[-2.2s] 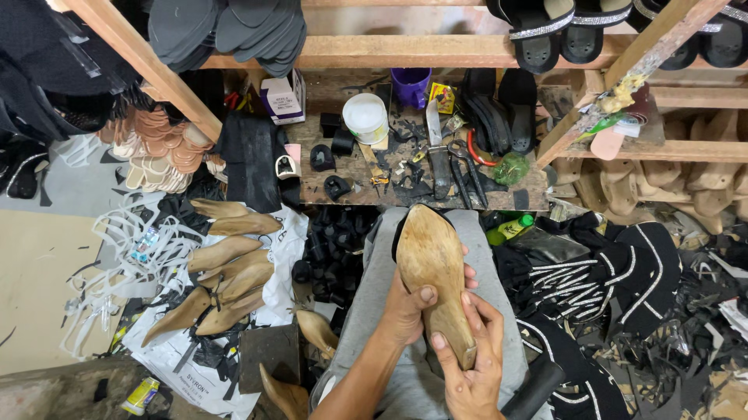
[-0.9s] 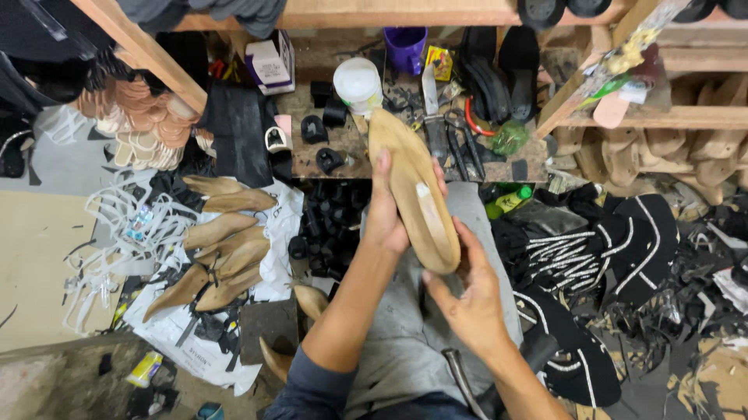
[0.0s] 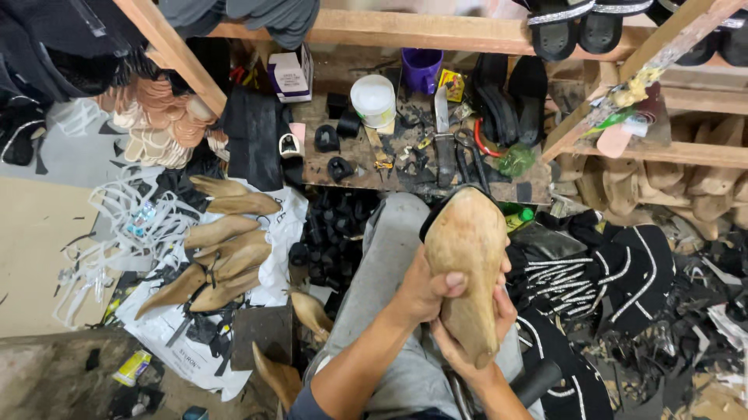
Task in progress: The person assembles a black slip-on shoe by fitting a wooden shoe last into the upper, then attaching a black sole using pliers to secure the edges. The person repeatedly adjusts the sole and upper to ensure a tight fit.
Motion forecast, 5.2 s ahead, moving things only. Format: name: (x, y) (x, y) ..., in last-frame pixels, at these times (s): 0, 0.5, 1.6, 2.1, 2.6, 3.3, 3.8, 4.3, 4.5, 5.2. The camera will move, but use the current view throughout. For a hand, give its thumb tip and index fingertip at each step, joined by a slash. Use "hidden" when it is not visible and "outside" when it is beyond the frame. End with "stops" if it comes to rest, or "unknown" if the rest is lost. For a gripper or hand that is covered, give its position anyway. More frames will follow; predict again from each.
wooden shoe last: (467, 271) (464, 266) (461, 197) (427, 214) (423, 216) (422, 212) (420, 199) (418, 197) (420, 197) (434, 211)
black insole: (428, 224) (422, 226) (461, 190) (437, 196) (423, 202) (424, 197) (421, 186) (421, 183) (422, 182) (438, 194)
left hand: (464, 280)/(491, 238) (464, 278)/(475, 232) (488, 223)/(505, 184) (374, 156)/(401, 142) (398, 225)/(388, 185) (394, 217)/(384, 180) (393, 206)/(379, 171) (391, 203)/(380, 170) (393, 202)/(382, 168) (408, 217)/(394, 181)
right hand: (431, 316)/(496, 291) (430, 318)/(481, 277) (524, 235)/(514, 210) (475, 237)/(433, 196) (467, 240)/(423, 203) (468, 125)/(457, 113) (405, 108)/(404, 98) (411, 109)/(411, 106) (407, 106)/(410, 102) (402, 119)/(407, 112)

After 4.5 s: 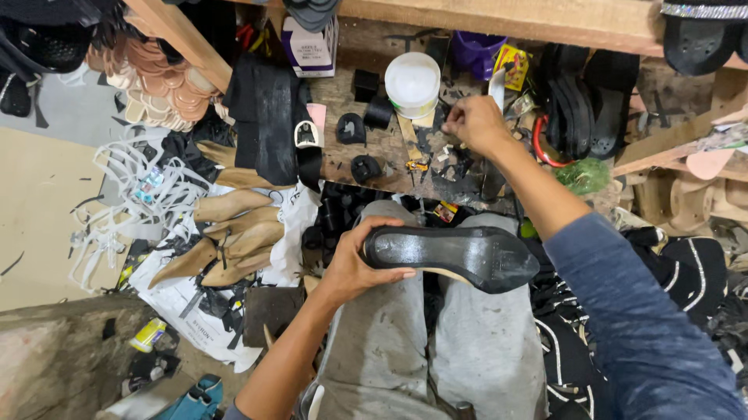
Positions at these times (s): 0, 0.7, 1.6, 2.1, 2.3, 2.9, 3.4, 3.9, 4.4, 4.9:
wooden shoe last: (444, 273) (461, 301) (468, 321) (459, 322) (456, 315) (446, 307) (443, 301) (468, 334) (464, 322) (476, 323)
black insole: (450, 253) (469, 279) (472, 298) (460, 302) (457, 298) (447, 291) (447, 285) (474, 318) (472, 308) (482, 308)
left hand: (410, 276)/(399, 225) (427, 304)/(413, 251) (431, 320)/(419, 266) (438, 329)/(428, 273) (436, 326)/(427, 270) (429, 315)/(422, 263) (426, 307)/(419, 257) (442, 338)/(433, 286) (442, 330)/(433, 276) (443, 326)/(435, 273)
right hand: (439, 128)/(443, 123) (432, 149)/(438, 140) (464, 222)/(462, 215) (428, 302)/(428, 292) (427, 303)/(429, 294) (426, 305)/(427, 297) (421, 309)/(421, 301) (438, 336)/(441, 327) (438, 327)/(437, 320) (468, 374)/(470, 343)

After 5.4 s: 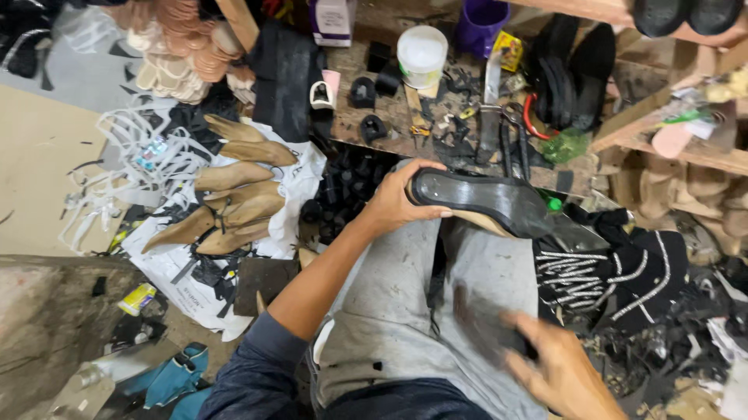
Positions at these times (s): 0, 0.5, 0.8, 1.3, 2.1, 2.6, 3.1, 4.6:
wooden shoe last: (479, 220) (474, 213) (475, 215) (479, 215) (483, 213) (535, 288) (521, 283) (472, 303)
black insole: (483, 198) (481, 193) (476, 192) (481, 196) (480, 204) (492, 228) (488, 214) hidden
black-handled hammer: (508, 338) (481, 240) (528, 283) (478, 248) (499, 370) hidden hidden (475, 380)
left hand: (447, 215)/(443, 170) (446, 212)/(441, 168) (445, 214)/(439, 170) (445, 213)/(441, 170) (490, 227)/(545, 201) (542, 280)/(567, 203) (528, 265)/(573, 237) (429, 233)/(449, 207)
right hand: (510, 356)/(507, 324) (469, 251)/(472, 247) (479, 270)/(487, 251) (460, 257)/(464, 250) (538, 343)/(541, 341) (486, 344)/(542, 308) (485, 344)/(547, 310) (539, 239)/(528, 251)

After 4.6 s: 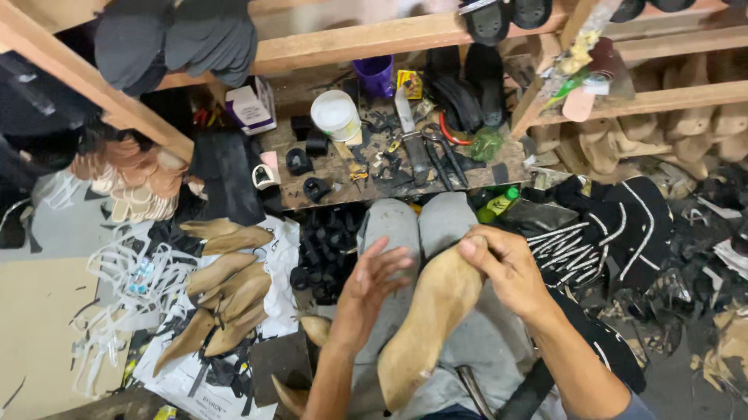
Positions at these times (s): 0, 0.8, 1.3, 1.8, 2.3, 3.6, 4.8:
wooden shoe last: (430, 324) (417, 234) (416, 227) (409, 231) (422, 218) (393, 225) (417, 227)
black shoe upper with rhinestone strap: hidden hidden hidden (610, 312) (610, 312) (607, 317) outside
left hand: (365, 276)/(388, 242) (358, 245)/(357, 231) (361, 236)/(357, 224) (389, 223)/(375, 197) (457, 228)/(460, 191) (389, 235)/(398, 198) (423, 229)/(428, 203)
right hand: (464, 245)/(465, 258) (473, 200)/(464, 215) (472, 194)/(467, 191) (457, 205)/(459, 204) (464, 199)/(463, 200) (602, 303)/(609, 310) outside

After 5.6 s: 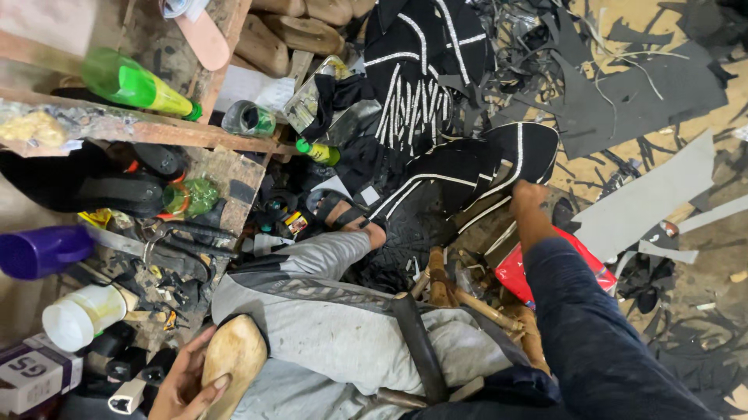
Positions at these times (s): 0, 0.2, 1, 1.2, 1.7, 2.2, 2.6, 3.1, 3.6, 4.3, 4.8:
wooden shoe last: (229, 373) (230, 372) (229, 379) (230, 376) (232, 374) (231, 369) (228, 374) outside outside outside outside
black shoe upper with rhinestone strap: (497, 163) (482, 167) (460, 179) stops
black shoe upper with rhinestone strap: hidden hidden (514, 156) (512, 154) (504, 145) (482, 142) (483, 166) outside outside stops
left hand: (228, 375)/(215, 321) (227, 374)/(216, 324) (224, 387)/(214, 339) (225, 385)/(215, 337) (230, 382)/(216, 336) (229, 384)/(216, 333) (231, 386)/(213, 338) outside outside outside outside
right hand: (511, 166)/(534, 175) (510, 158)/(534, 175) (493, 163)/(526, 178) (489, 162)/(522, 177) (489, 169)/(534, 181) (470, 165)/(501, 175) (487, 160)/(507, 156) (276, 340)/(267, 317) outside outside outside

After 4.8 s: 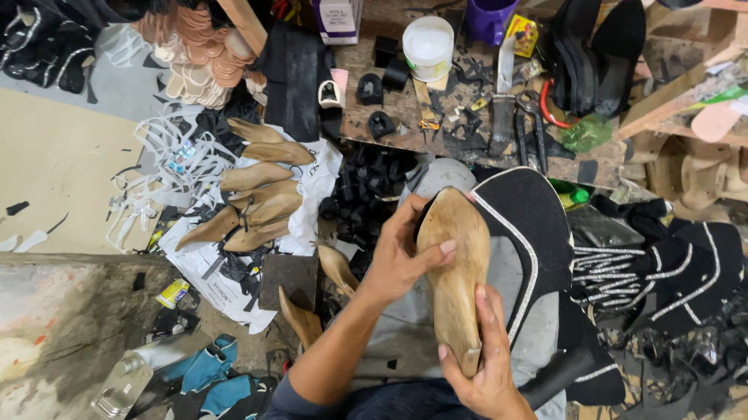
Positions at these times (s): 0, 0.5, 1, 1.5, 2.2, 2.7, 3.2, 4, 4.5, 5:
wooden shoe last: (457, 274) (423, 271) (445, 311) (452, 359) (457, 376) (459, 310) (450, 360) (472, 380) (462, 353) (458, 298)
black shoe upper with rhinestone strap: (526, 222) (517, 223) (590, 271) (460, 295) (474, 309) (475, 228) (462, 284) (525, 331) (496, 279) (480, 222)
left hand: (454, 245)/(447, 209) (406, 224)/(408, 208) (439, 261)/(442, 244) (443, 300)/(446, 275) (427, 319)/(437, 307) (423, 246)/(419, 251) (426, 316)/(414, 290) (490, 350)/(484, 303) (462, 305)/(462, 269) (453, 244)/(447, 208)
right hand: (446, 346)/(478, 288) (534, 249)/(598, 224) (619, 307)/(611, 274) (486, 317)/(481, 302) (507, 350)/(497, 325) (508, 259)/(508, 257) (493, 323)/(501, 317) (527, 277)/(530, 292) (571, 294)/(556, 273) (540, 276)/(519, 280)

